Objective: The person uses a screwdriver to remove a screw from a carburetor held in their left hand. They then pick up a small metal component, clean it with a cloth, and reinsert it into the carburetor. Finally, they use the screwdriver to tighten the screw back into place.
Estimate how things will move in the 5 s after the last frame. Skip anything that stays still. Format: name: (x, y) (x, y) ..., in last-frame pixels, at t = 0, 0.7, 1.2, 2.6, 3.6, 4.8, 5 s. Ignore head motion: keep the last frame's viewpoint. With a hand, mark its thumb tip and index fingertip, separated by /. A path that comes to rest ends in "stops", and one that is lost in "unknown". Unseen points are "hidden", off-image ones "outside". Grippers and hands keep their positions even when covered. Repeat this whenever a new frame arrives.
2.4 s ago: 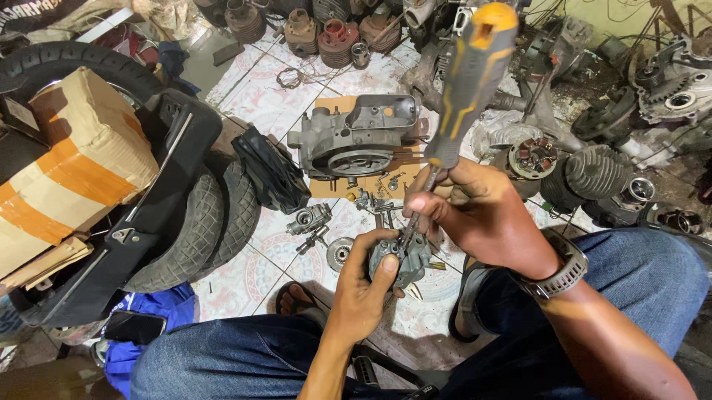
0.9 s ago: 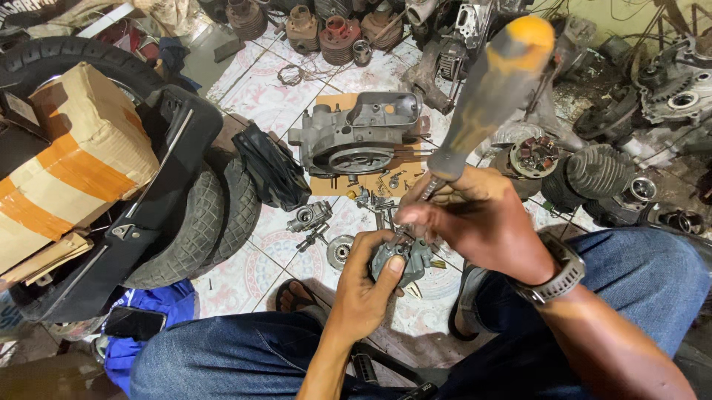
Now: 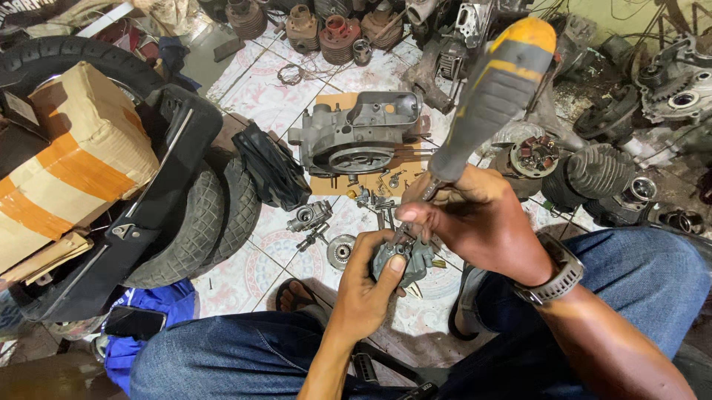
gray and yellow screwdriver: (454, 153) (451, 154) (440, 153) (444, 138) (456, 151) stops
right hand: (404, 213)/(412, 204) (403, 218)/(410, 215) (398, 221)/(398, 190) (399, 205)/(401, 169) (454, 171)/(463, 154) (456, 169)/(449, 154) (452, 174)/(442, 162)

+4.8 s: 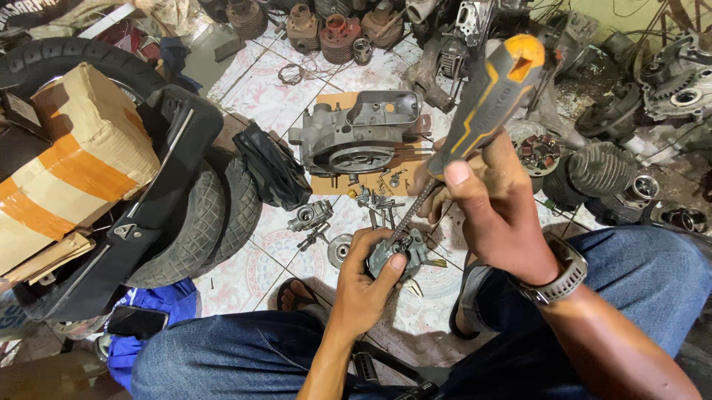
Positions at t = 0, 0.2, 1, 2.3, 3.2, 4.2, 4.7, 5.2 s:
gray and yellow screwdriver: (451, 153) (453, 152) (459, 162) (485, 162) (470, 168) (469, 170) (460, 166) (465, 170)
right hand: (451, 168)/(445, 153) (448, 173)/(439, 161) (455, 186)/(434, 175) (490, 179)/(450, 159) (482, 191)/(437, 159) (435, 195)/(446, 186) (465, 185)/(442, 163) (450, 192)/(457, 175)

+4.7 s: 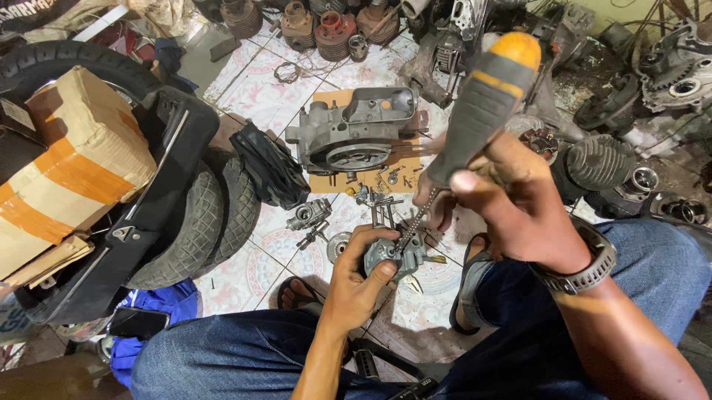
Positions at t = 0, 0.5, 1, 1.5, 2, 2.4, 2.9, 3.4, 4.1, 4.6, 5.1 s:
gray and yellow screwdriver: (451, 162) (456, 166) (465, 182) (458, 158) (395, 215) (383, 216) (389, 207) (372, 211) (366, 253) (363, 241) (369, 245)
gray carburetor body: (395, 254) (399, 256) (391, 250) (376, 252) (355, 241) (347, 231) (310, 222) (300, 214) (293, 216) (291, 216) (285, 220)
left hand: (391, 262)/(396, 236) (397, 265)/(403, 240) (373, 253)/(368, 213) (343, 229)/(353, 221) (321, 227)/(325, 215) (309, 215)/(322, 210) (268, 210)/(294, 207) (256, 203)/(281, 200) (253, 218)/(275, 199) (252, 220)/(274, 203) (245, 224)/(269, 203)
right hand: (455, 181)/(433, 160) (441, 189)/(448, 172) (451, 206)/(434, 187) (441, 179)/(427, 187) (370, 238)/(381, 225) (366, 228)/(364, 228) (421, 254)/(382, 186) (424, 266)/(367, 198) (374, 277)/(359, 226) (379, 277)/(356, 229) (392, 265)/(377, 246)

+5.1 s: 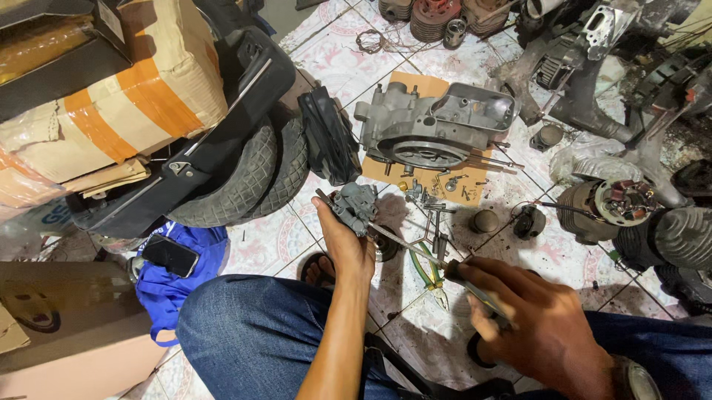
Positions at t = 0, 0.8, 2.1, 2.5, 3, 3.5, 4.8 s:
gray and yellow screwdriver: (451, 270) (451, 270) (445, 278) (452, 268) (459, 269) (455, 269) (508, 231)
left hand: (315, 200)/(340, 183) (317, 199)/(335, 185) (309, 202)/(328, 193) (307, 201)/(319, 181) (311, 202)/(325, 180) (314, 201)/(325, 179) (324, 213)/(324, 190)
right hand: (471, 300)/(462, 275) (474, 302)/(462, 274) (461, 297)/(450, 277) (469, 290)/(455, 266) (484, 298)/(470, 267) (478, 297)/(466, 263) (470, 266)/(479, 243)

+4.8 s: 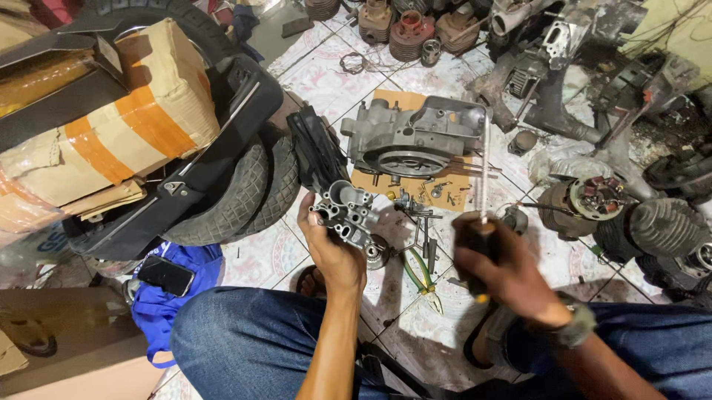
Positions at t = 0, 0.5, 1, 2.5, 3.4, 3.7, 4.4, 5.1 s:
gray and yellow screwdriver: (482, 222) (438, 282) (413, 272) (410, 293) stops
gray carburetor body: (346, 216) (345, 212) (354, 202) (360, 228) (405, 250) (420, 258) (421, 268) (418, 266)
small brass-tipped screw with spring: hidden hidden hidden hidden (452, 203) (479, 199) (516, 175) (465, 199)
left hand: (311, 216)/(310, 196) (306, 209)/(322, 191) (315, 202)/(338, 189) (329, 217)/(346, 218) (394, 234)/(381, 243) (418, 240)/(404, 252) (416, 255)/(403, 260) (466, 187)/(470, 196)
right hand: (448, 256)/(455, 235) (430, 284)/(438, 286) (414, 291)/(417, 293) (438, 191)/(440, 188) (457, 212)/(454, 205) (484, 210)/(476, 195) (521, 185)/(514, 175) (475, 212)/(476, 192)

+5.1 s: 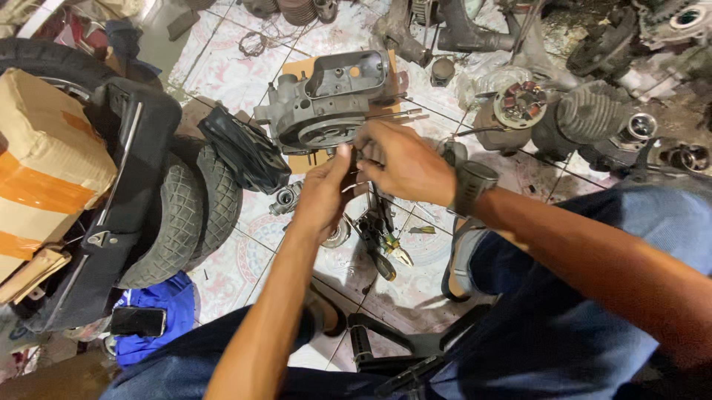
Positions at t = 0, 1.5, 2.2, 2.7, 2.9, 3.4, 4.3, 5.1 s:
small brass-tipped screw with spring: (355, 159) (228, 148) (254, 155) (276, 162) (290, 164) (283, 172) (343, 204) (342, 212)
small gray scrap of abrasive cloth: (423, 230) (423, 230) (423, 230) (413, 234) (407, 226) (369, 171) (407, 181) (383, 218)
left hand: (349, 147)/(366, 153) (230, 161)/(229, 147) (254, 167)/(251, 158) (275, 169)/(278, 158) (287, 176)/(292, 163) (276, 188)/(284, 176) (343, 223)/(344, 202) (351, 222)/(340, 215)
right hand: (365, 168)/(359, 149) (371, 192)/(381, 200) (420, 213)/(419, 216) (414, 237)/(416, 232) (409, 238)/(409, 225) (366, 163)/(368, 170) (412, 183)/(405, 168) (371, 228)/(369, 209)

